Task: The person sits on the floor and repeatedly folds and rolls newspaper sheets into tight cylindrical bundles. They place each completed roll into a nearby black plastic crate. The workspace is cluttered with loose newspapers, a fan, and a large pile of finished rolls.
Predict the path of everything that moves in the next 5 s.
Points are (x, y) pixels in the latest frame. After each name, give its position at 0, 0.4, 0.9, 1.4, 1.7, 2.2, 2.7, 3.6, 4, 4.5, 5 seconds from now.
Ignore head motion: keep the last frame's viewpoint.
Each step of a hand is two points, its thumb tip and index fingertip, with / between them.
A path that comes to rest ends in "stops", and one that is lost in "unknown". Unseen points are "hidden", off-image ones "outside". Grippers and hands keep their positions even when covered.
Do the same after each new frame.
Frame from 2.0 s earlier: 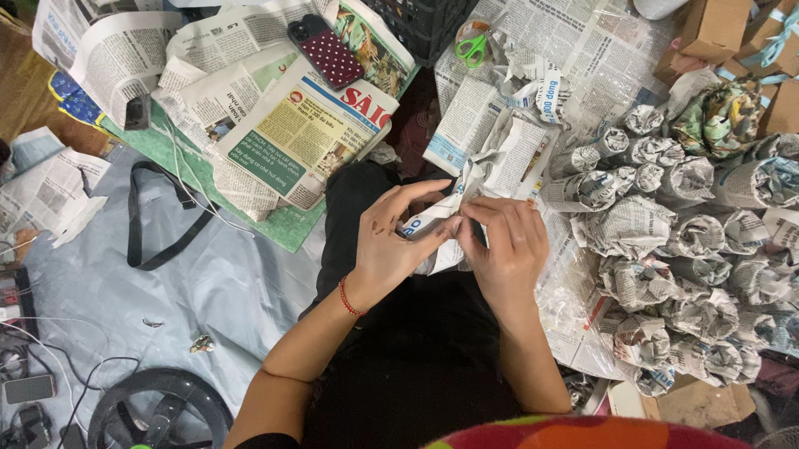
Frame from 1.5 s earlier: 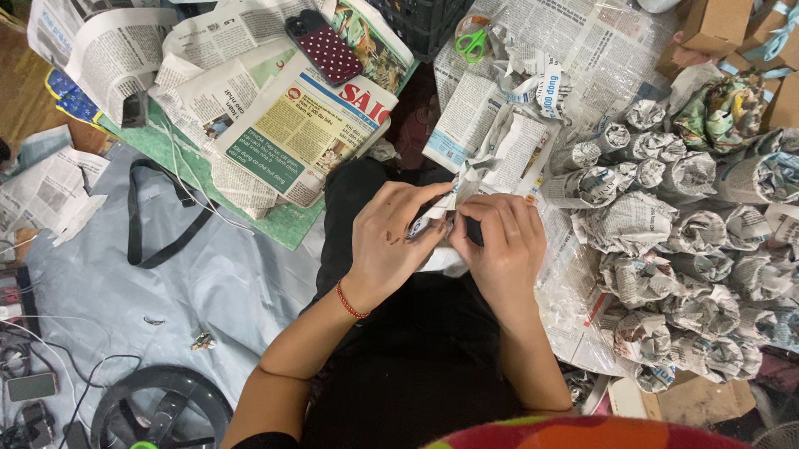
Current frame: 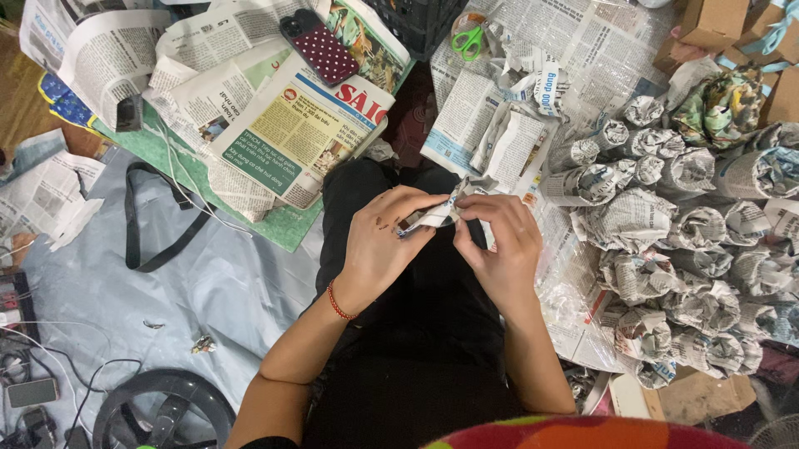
newspaper sheet with blue headline: (437, 215) (445, 224) (442, 226) (442, 231) (431, 271) (441, 262) (461, 241) (461, 225) (464, 224) (467, 214) (465, 214)
left hand: (436, 224)/(445, 196) (426, 222)/(432, 184) (378, 212)/(370, 172) (421, 208)/(449, 197) (477, 250)/(477, 245) (464, 237)/(459, 223) (479, 252)/(463, 218) (445, 254)/(430, 221) (442, 252)/(423, 219) (438, 250)/(428, 228) (436, 264)/(431, 242)
right hand: (455, 220)/(466, 214) (508, 210)/(516, 205) (552, 221)/(554, 212) (528, 249)/(536, 244) (524, 271)/(539, 250) (509, 278)/(550, 253) (488, 273)/(516, 253) (499, 258)/(511, 252) (503, 255)/(511, 255) (473, 262)/(487, 233) (479, 264)/(482, 249)

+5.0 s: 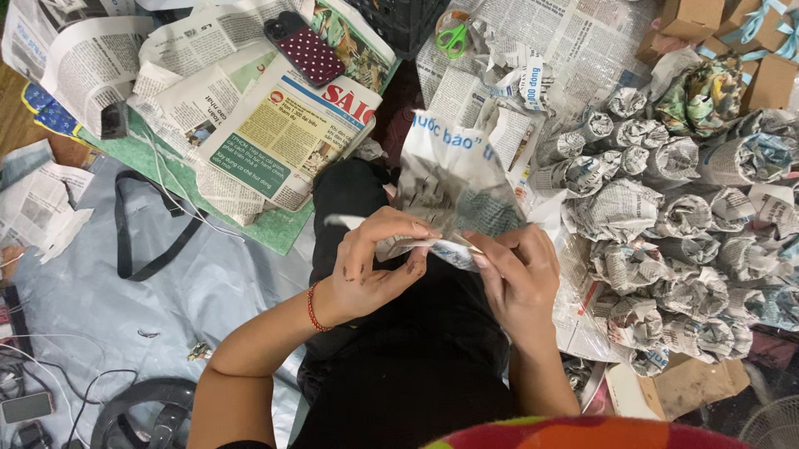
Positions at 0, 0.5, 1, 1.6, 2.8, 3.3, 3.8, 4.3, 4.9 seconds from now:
newspaper sheet with blue headline: (454, 200) (451, 204) (446, 200) (421, 194) (440, 233) (436, 223) (444, 214) (443, 203) (444, 215)
left hand: (428, 250)/(421, 227) (426, 245)/(418, 216) (429, 252)/(421, 226) (423, 246)/(426, 235) (389, 242)/(371, 256) (386, 226)/(380, 230) (385, 224)/(364, 199) (441, 238)/(430, 205) (444, 235)/(430, 190)
right hand: (471, 250)/(473, 234) (458, 254)/(472, 238) (462, 250)/(469, 242) (437, 263)/(454, 252) (498, 242)/(485, 246) (490, 231)/(486, 237) (497, 226)/(499, 231) (490, 231)/(502, 233) (483, 231)/(485, 223)

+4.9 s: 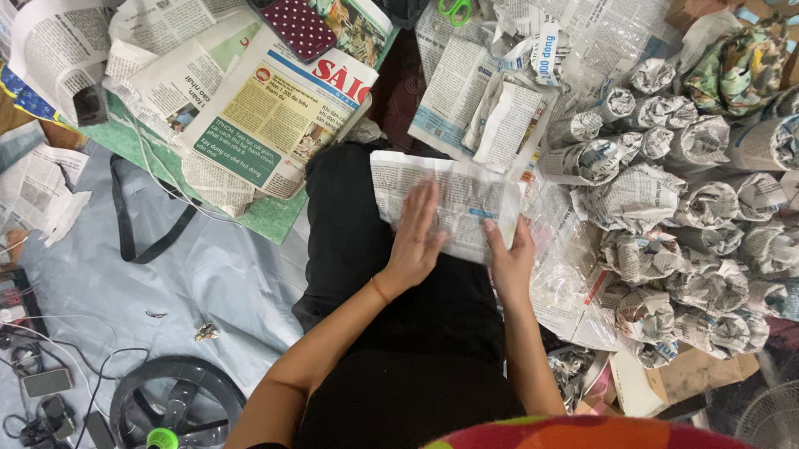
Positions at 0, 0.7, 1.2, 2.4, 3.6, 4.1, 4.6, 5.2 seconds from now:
newspaper sheet with blue headline: (447, 206) (433, 224) (431, 219) (497, 117) (464, 116) (482, 121) (484, 147) (484, 147)
roll of tape: outside outside outside outside (460, 3) (511, 75) (498, 65) (515, 131)
left hand: (446, 228)/(432, 181) (379, 229)/(422, 213) (423, 226)/(423, 205) (472, 160)/(507, 110) (474, 165)/(497, 123) (481, 169)/(502, 106) (470, 85)/(478, 42) outside
right hand: (489, 222)/(491, 212) (439, 238)/(444, 222) (454, 225)/(485, 206) (503, 135)/(525, 113) (461, 23)/(453, 17) (507, 94)/(515, 75) (482, 100)/(496, 68) outside

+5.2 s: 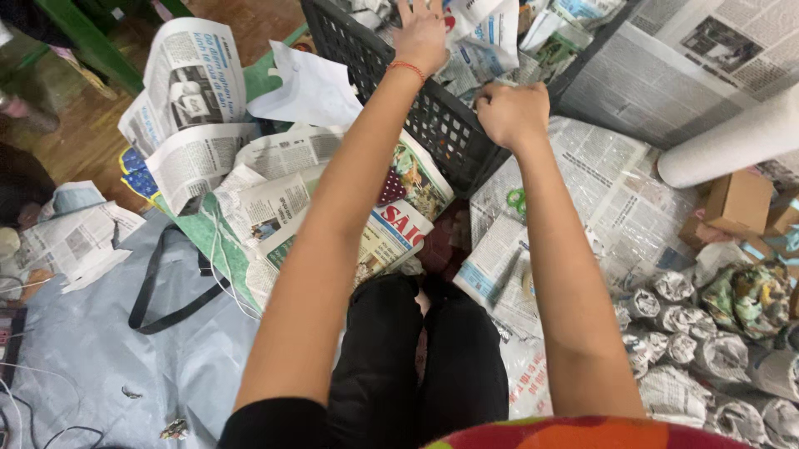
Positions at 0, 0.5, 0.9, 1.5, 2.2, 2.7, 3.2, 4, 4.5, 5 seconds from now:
roll of tape: (529, 287) (529, 287) (529, 287) (529, 287) (577, 285) (549, 283) hidden hidden hidden (562, 348)
folded newspaper piece with light blue edge: hidden hidden (504, 207) (521, 323) (538, 284) (552, 276) (540, 309) stops
crumpled newspaper piece with masking tape: hidden hidden hidden hidden hidden hidden hidden (504, 22) (528, 310) (500, 393)
left hand: (438, 45)/(436, 2) (458, 7)/outside (461, 205)/(457, 158) (495, 312)/(507, 294) (519, 289)/(531, 260) (519, 290)/(539, 247) (474, 90)/(483, 58) unknown
right hand: (484, 102)/(480, 106) (482, 97)/(484, 93) (572, 229)/(537, 189) (525, 349)/(553, 340) (568, 310)/(576, 302) (541, 305)/(555, 288) (490, 104)/(488, 98) (523, 55)/(539, 41) (568, 318)/(570, 299) outside/(526, 448)

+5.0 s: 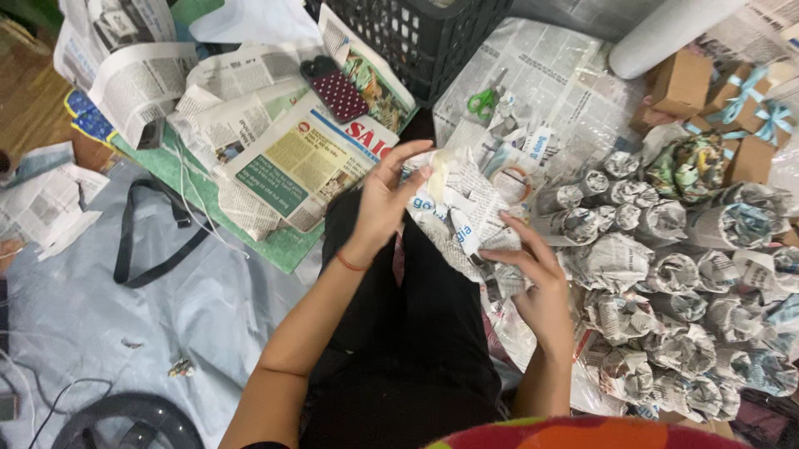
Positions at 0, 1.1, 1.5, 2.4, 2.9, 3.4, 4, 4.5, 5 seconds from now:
crumpled newspaper piece with masking tape: (459, 210) (489, 220) (481, 227) (496, 218) (481, 235) (434, 199) (440, 213) (451, 227) (467, 203)
left hand: (430, 172)/(431, 151) (468, 240)/(469, 207) (466, 232)/(466, 196) (473, 252)/(469, 234) (470, 278)/(462, 243) (469, 257)/(462, 237) (475, 259)/(464, 240) (468, 266)/(454, 245) (435, 264)/(439, 256)
right hand: (519, 282)/(487, 251) (478, 232)/(498, 222) (481, 236)/(498, 227) (480, 255)/(490, 239) (486, 253)/(493, 247) (474, 258)/(492, 248) (490, 251)/(492, 245) (506, 253)/(499, 248) (525, 253)/(523, 246)

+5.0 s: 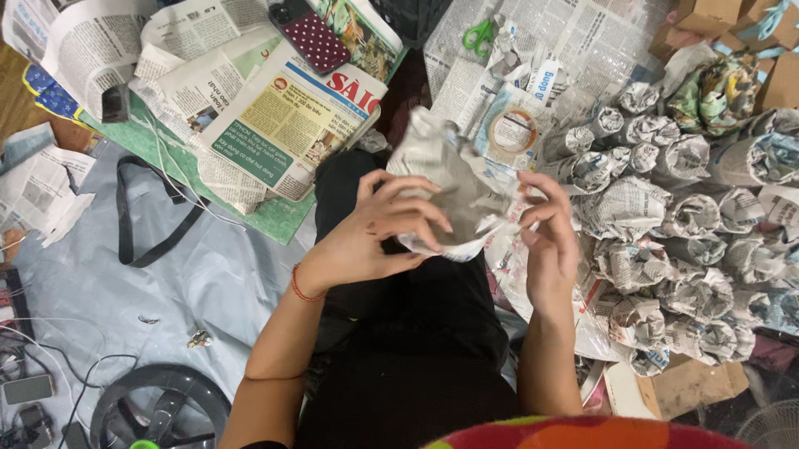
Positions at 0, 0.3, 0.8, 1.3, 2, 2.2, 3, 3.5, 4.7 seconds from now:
crumpled newspaper piece with masking tape: (456, 187) (448, 227) (462, 219) (469, 234) (465, 210) (455, 213) (461, 221) (459, 233) (444, 229)
left hand: (425, 258)/(426, 251) (428, 233)/(430, 218) (461, 258)/(453, 231) (449, 263)/(450, 246) (458, 233)/(460, 220) (454, 238)/(462, 226) (459, 235)/(455, 226) (449, 226)/(450, 220) (465, 251)/(461, 232)
right hand: (525, 236)/(521, 229) (495, 231)/(493, 228) (499, 227)/(497, 225) (509, 226)/(500, 226) (472, 237)/(494, 229) (478, 235)/(492, 229) (485, 234)/(488, 229) (487, 236)/(485, 234) (485, 237)/(490, 239)

